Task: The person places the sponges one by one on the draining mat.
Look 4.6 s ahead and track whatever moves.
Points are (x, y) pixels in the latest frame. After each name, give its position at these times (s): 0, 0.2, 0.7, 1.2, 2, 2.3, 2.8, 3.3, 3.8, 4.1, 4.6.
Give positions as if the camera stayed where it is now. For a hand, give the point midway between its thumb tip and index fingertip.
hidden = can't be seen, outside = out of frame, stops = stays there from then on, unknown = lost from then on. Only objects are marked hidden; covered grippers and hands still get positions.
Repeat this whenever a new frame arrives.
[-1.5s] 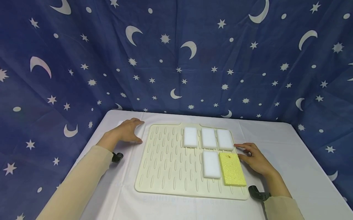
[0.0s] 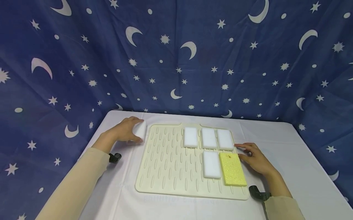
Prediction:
white rectangular sponge: (139, 130) (140, 130) (143, 131) (148, 134) (159, 143) (163, 146) (170, 151) (175, 155) (182, 157) (187, 160) (190, 161)
left hand: (142, 131) (143, 130) (147, 132) (153, 134) (165, 143) (168, 147) (175, 151) (180, 154) (187, 158) (191, 159) (195, 161)

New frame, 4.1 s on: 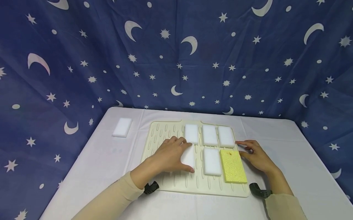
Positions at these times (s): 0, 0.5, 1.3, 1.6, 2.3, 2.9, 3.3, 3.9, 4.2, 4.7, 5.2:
left hand: (192, 157) (196, 159) (197, 159) (198, 159) (197, 159) (196, 158) (193, 157) (185, 153) (179, 149) (162, 139) (150, 134)

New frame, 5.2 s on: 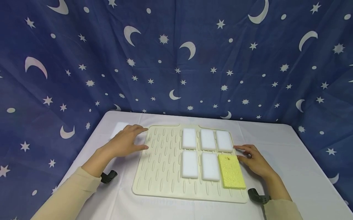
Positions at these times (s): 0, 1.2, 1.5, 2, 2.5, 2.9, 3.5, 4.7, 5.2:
white rectangular sponge: (118, 130) (118, 130) (118, 130) (118, 130) (120, 130) (121, 130) (120, 130) (125, 130) (129, 129)
left hand: (147, 138) (128, 131) (127, 131) (125, 131) (124, 132) (125, 132) (124, 131) (129, 130) (133, 130)

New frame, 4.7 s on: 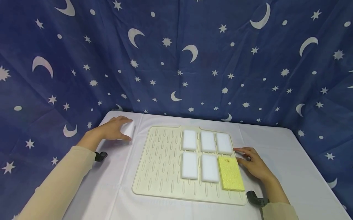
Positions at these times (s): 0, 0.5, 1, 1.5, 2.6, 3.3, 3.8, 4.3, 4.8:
white rectangular sponge: (127, 130) (131, 129) (136, 130) (141, 131) (158, 134) (166, 135) (171, 136) (173, 137) (174, 138)
left hand: (131, 130) (135, 130) (141, 130) (146, 131) (162, 134) (171, 136) (175, 137) (178, 138) (179, 138)

